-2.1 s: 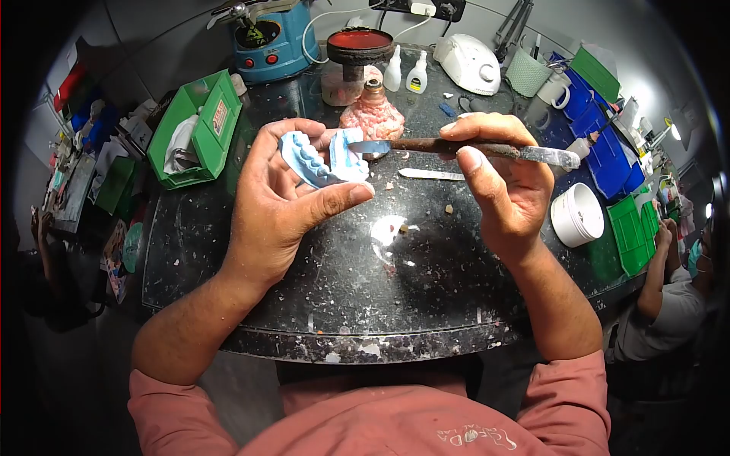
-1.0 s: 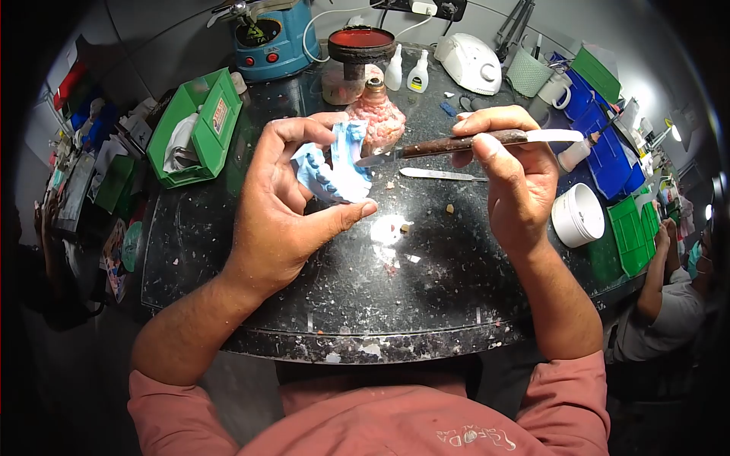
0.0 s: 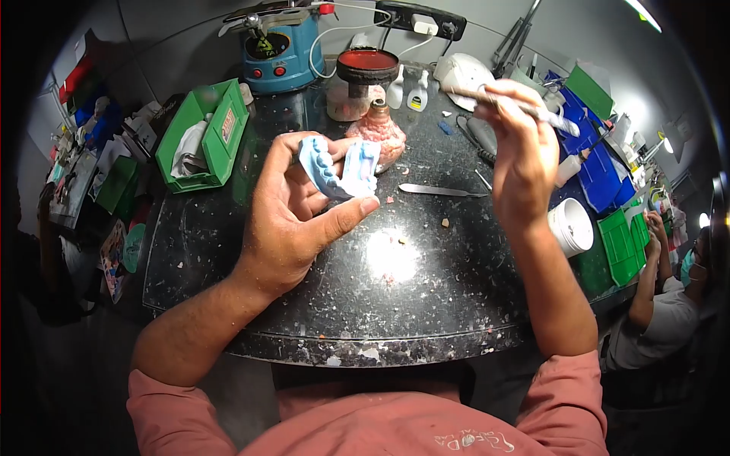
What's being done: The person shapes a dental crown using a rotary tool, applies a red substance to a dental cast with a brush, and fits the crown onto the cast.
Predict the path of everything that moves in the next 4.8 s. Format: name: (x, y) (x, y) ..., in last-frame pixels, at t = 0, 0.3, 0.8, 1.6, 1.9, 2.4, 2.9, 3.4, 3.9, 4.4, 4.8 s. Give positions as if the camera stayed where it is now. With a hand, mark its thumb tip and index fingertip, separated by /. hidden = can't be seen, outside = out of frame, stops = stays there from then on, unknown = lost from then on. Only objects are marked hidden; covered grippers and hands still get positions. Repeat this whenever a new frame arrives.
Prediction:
light blue horseshoe dental cast: (341, 178) (339, 174) (340, 179) (342, 182) (341, 183) (344, 186) (343, 196) (336, 181) (337, 183) (344, 188) (342, 188)
wooden-handled wax knife: (500, 104) (458, 53) (460, 84) (458, 147) (458, 147) (455, 157) (462, 160) (457, 54) (468, 88) (471, 159) (469, 157)
left hand: (367, 209)/(335, 144) (362, 206)/(330, 135) (366, 206)/(329, 153) (368, 215)/(328, 152) (369, 216)/(327, 151) (373, 216)/(343, 123) (374, 218)/(332, 117) (362, 202)/(334, 136) (365, 205)/(338, 129) (372, 209)/(343, 132) (370, 207)/(344, 154)
right hand: (505, 102)/(490, 89) (441, 55)/(438, 49) (464, 85)/(457, 73) (482, 140)/(463, 136) (483, 142)/(465, 137) (478, 151)/(462, 141) (474, 163)/(462, 146) (445, 55)/(439, 49) (480, 82)/(464, 76) (483, 157)/(474, 146) (479, 156)/(471, 144)

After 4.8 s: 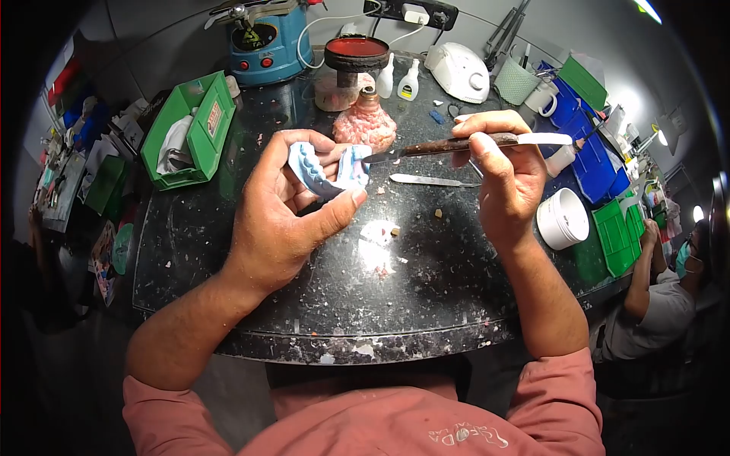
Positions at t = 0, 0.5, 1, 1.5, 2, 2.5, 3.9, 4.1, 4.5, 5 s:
light blue horseshoe dental cast: (331, 179) (329, 176) (331, 170) (317, 156) (322, 159) (324, 160) (328, 159) (335, 170) (335, 183) (344, 196)
wooden-handled wax knife: (464, 145) (464, 143) (487, 78) (447, 41) (455, 126) (451, 144) (479, 195) (478, 196) stops
left hand: (361, 198)/(332, 143) (356, 193)/(327, 144) (353, 203)/(327, 122) (344, 182)/(311, 112) (350, 186)/(309, 106) (354, 194)/(314, 95) (296, 146)/(321, 129) (303, 149)/(331, 135) (307, 165)/(339, 145) (319, 186)/(353, 155)
right hand: (474, 144)/(465, 131) (479, 141)/(468, 127) (494, 81)/(484, 67) (434, 42)/(428, 37) (467, 123)/(457, 109) (447, 145)/(445, 129) (467, 181)/(479, 178) (438, 201)/(437, 188) (454, 202)/(441, 191) (438, 219)/(434, 198)

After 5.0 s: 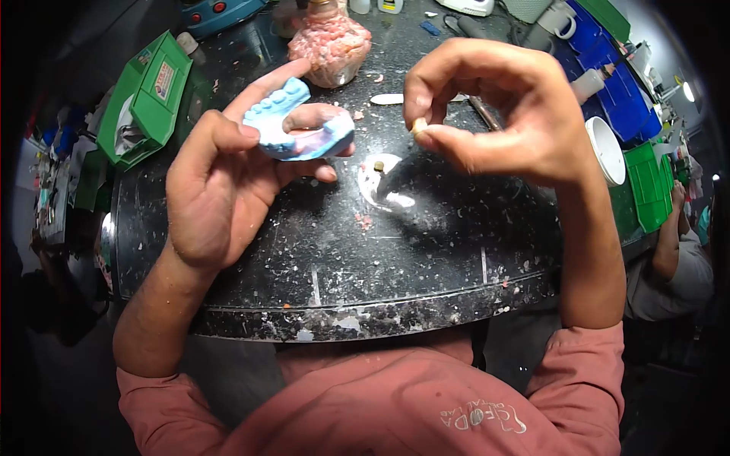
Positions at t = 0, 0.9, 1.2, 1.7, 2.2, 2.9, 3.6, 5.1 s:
light blue horseshoe dental cast: (291, 128) (306, 147) (306, 148) (304, 148) (298, 150) (312, 145) (271, 77) (275, 134)
small ivory dental crown: (420, 127) (336, 167) (334, 162) (330, 174) (321, 177) (321, 146) (302, 62) (293, 147)
small ivory dental crown: (379, 165) hidden hidden hidden hidden hidden hidden (386, 150)
left hand: (238, 121)/(307, 74) (262, 150)/(324, 87) (255, 143)/(324, 90) (270, 137)/(320, 91) (269, 131)/(322, 99) (259, 111)/(333, 114) (235, 80)/(244, 64) (235, 88)/(298, 82)
right hand: (430, 145)/(420, 113) (368, 180)/(346, 149) (361, 179)/(346, 146) (352, 185)/(347, 155) (347, 193)/(340, 161) (355, 179)/(337, 126) (412, 74)/(403, 54) (405, 154)/(392, 134)

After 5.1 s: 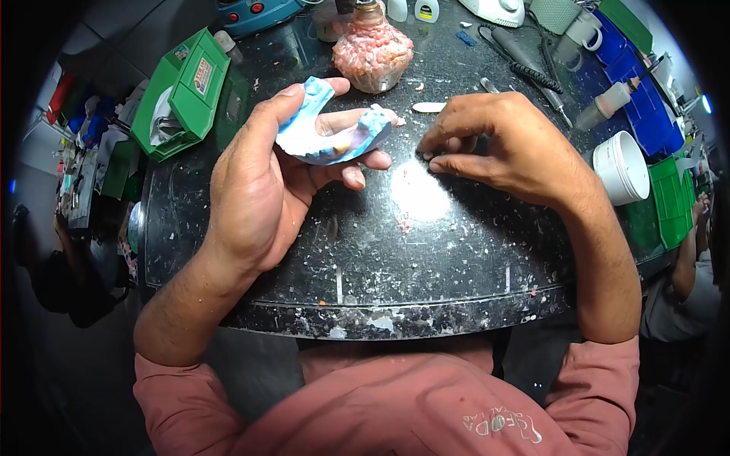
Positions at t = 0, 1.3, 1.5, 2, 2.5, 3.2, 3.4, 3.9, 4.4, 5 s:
light blue horseshoe dental cast: (323, 135) (348, 163) (350, 165) (341, 171) (343, 168) (341, 162) (346, 158) (365, 160) (368, 160) (369, 186)
small ivory dental crown: (340, 148) (363, 181) (366, 182) (370, 187) (372, 188) (358, 183) (362, 179) (376, 173) (377, 173) (381, 198)
small ivory dental crown: (427, 157) (414, 138) (412, 133) (387, 176) (386, 184) (372, 177) (375, 173) (383, 133) (383, 133) (388, 154)
left hand: (286, 87)/(345, 86) (322, 105)/(371, 116) (328, 109)/(372, 118) (329, 114)/(377, 115) (336, 112)/(374, 116) (317, 98)/(365, 95) (327, 102)/(345, 96) (358, 185)/(365, 136) (370, 202)/(368, 99) (367, 219)/(374, 168)
right hand: (445, 162)/(433, 142) (443, 128)/(408, 107) (425, 151)/(399, 114) (414, 185)/(378, 144) (417, 189)/(393, 169) (410, 196)/(395, 150) (410, 191)/(402, 150) (406, 187)/(406, 150) (419, 107)/(409, 91) (418, 131)/(414, 115)

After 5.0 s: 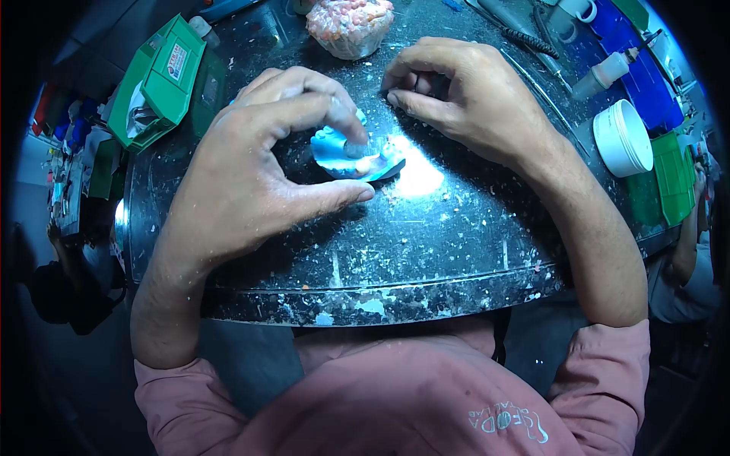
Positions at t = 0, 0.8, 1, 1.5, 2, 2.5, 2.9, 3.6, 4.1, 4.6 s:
light blue horseshoe dental cast: (348, 154) (342, 156) (340, 154) (342, 152) (344, 156) (345, 158) (354, 155) (346, 108) (335, 98) (342, 95)
small ivory dental crown: (363, 166) (364, 165) (362, 166) (361, 166) (361, 170) (362, 172) (359, 171) (329, 128) (323, 124) (317, 119)
small ivory dental crown: (368, 118) (377, 149) (374, 161) (370, 161) (372, 168) (374, 170) (370, 167) (344, 134) (341, 122) (344, 119)
left hand: (348, 191)/(352, 134) (344, 183)/(344, 155) (344, 182)/(341, 155) (347, 183)/(341, 162) (343, 184)/(340, 164) (343, 184)/(342, 166) (340, 183)/(343, 159) (312, 151)/(333, 117) (307, 143)/(322, 110) (311, 140)/(321, 107)
right hand: (403, 95)/(397, 78) (391, 161)/(371, 131) (396, 162)/(381, 141) (396, 166)/(389, 149) (393, 174)/(388, 159) (401, 170)/(399, 155) (406, 171)/(395, 134) (396, 137)/(381, 89) (408, 139)/(395, 87) (410, 129)/(388, 79)

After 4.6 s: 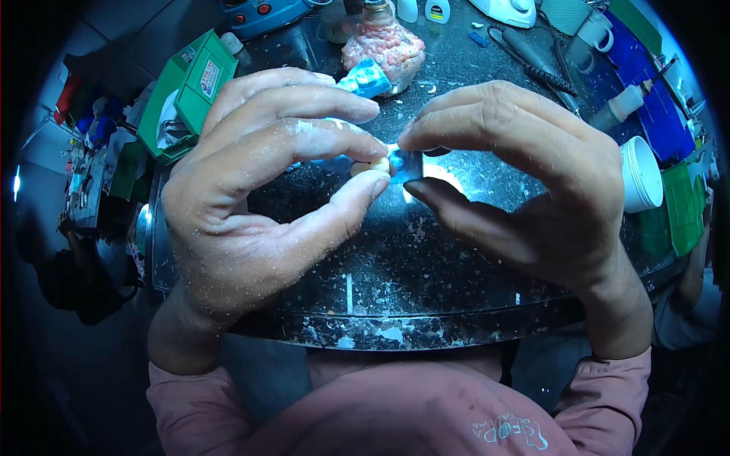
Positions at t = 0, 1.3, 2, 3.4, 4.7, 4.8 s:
small ivory dental crown: (381, 165) (351, 96) hidden (397, 124) (394, 128) (391, 128)
black rotary handpiece: (540, 63) (547, 68) (624, 118) (550, 237) (554, 256) (560, 263)
left hand: (351, 185)/(364, 158) (328, 105)/(338, 78) (366, 66)/(377, 45) (385, 136)/(353, 112) (369, 146)/(343, 111) (368, 147)/(345, 110)
right hand: (441, 181)/(426, 139) (544, 96)/(575, 99) (560, 68)/(559, 34) (457, 211)/(501, 127) (452, 214)/(496, 149) (452, 223)/(498, 144)

